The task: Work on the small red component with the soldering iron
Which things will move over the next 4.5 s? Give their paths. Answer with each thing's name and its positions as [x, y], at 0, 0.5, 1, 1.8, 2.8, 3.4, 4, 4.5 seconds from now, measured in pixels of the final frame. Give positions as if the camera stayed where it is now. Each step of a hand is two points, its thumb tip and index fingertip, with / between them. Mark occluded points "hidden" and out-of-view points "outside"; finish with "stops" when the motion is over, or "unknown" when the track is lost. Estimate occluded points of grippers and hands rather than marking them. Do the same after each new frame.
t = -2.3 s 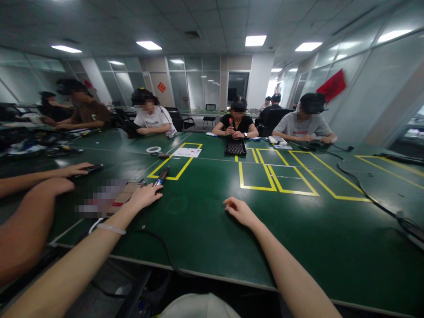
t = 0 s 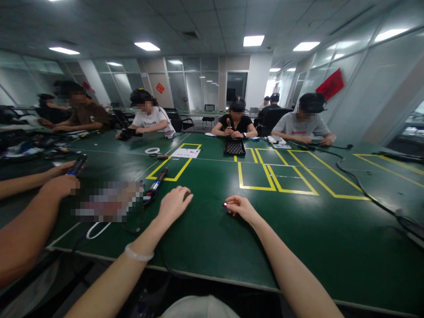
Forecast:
corded black tool with blue label (soldering iron): [156, 185] [156, 186] [166, 185] [221, 193] [223, 194] [223, 191] [207, 190] [162, 184]
left hand: [192, 196]/[190, 195] [150, 205]/[143, 209] [171, 201]/[168, 202] [221, 219]/[220, 217] [221, 220]/[220, 219] [231, 207]/[227, 197] [206, 207]/[207, 195] [164, 196]/[163, 187]

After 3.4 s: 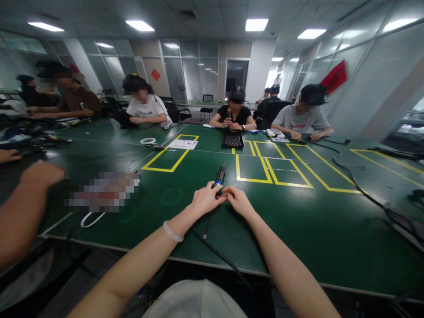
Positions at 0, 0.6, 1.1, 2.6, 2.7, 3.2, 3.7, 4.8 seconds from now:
corded black tool with blue label (soldering iron): [218, 182] [201, 180] [155, 174] [154, 176] [154, 176] [154, 176] [154, 176] [158, 175]
left hand: [226, 198]/[222, 188] [201, 198]/[202, 186] [158, 186]/[157, 178] [222, 200]/[221, 197] [222, 200]/[222, 197] [220, 198]/[220, 194] [220, 197]/[218, 194] [162, 186]/[156, 177]
right hand: [229, 196]/[222, 193] [227, 198]/[222, 195] [227, 198]/[222, 196] [220, 197]/[223, 196] stops

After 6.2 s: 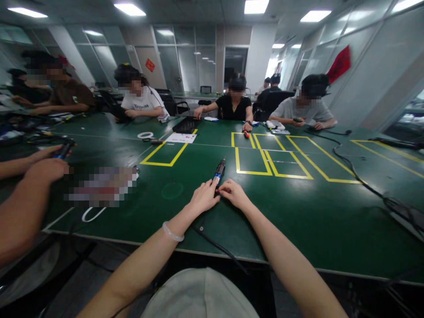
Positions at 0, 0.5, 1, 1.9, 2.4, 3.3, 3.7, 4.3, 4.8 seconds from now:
corded black tool with blue label (soldering iron): [217, 177] [217, 176] [209, 174] [159, 168] stops
left hand: [219, 196]/[219, 179] [221, 191]/[220, 180] [211, 189]/[211, 178] [162, 177]/[158, 171] [160, 177]/[157, 176] [222, 186]/[228, 183] [222, 190]/[223, 183] [220, 189]/[219, 185] [220, 189]/[219, 187]
right hand: [221, 192]/[218, 192] [226, 187]/[221, 187] [227, 187]/[223, 187] [228, 188]/[223, 188] [228, 188]/[223, 189] [224, 183]/[224, 188] [223, 184]/[224, 188] [221, 189]/[223, 185] [222, 191]/[223, 187]

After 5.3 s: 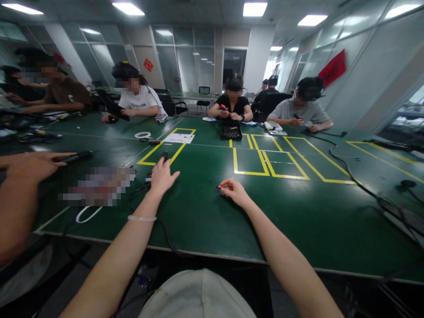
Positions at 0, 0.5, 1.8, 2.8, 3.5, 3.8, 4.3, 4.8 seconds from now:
corded black tool with blue label (soldering iron): [158, 167] hidden [220, 176] [200, 174] [164, 167] stops

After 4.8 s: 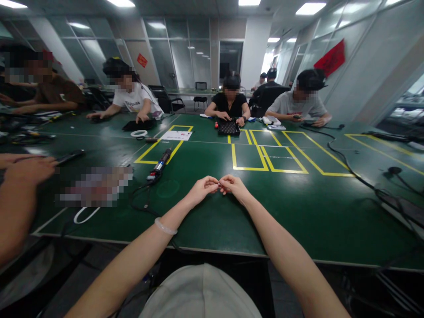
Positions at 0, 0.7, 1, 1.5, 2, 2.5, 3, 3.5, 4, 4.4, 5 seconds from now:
corded black tool with blue label (soldering iron): [160, 165] [160, 165] [160, 165] [160, 165] [162, 165] [201, 168] [216, 173] [217, 173] [212, 173] [178, 168] [157, 164]
left hand: [219, 186]/[218, 184] [217, 186]/[216, 184] [216, 187]/[215, 184] [203, 177]/[202, 172] [165, 180]/[157, 173] [204, 186]/[198, 179] [216, 192]/[212, 184] [221, 190]/[214, 182] [212, 188]/[208, 176] [178, 181]/[172, 171] [157, 177]/[153, 170]

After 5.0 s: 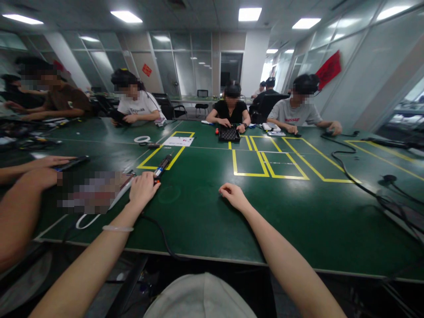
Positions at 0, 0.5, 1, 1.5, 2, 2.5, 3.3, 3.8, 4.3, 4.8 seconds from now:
corded black tool with blue label (soldering iron): [159, 170] [161, 170] [157, 172] [157, 172] [157, 172] [157, 172] [161, 170] [169, 172] [209, 178] [212, 178]
left hand: [159, 183]/[155, 176] [166, 177]/[165, 176] [221, 187]/[221, 186] [218, 190]/[220, 187] [217, 193]/[218, 186] [216, 190]/[217, 189] [166, 182]/[160, 171] [174, 184]/[168, 175] [210, 195]/[208, 182] [213, 197]/[213, 183]

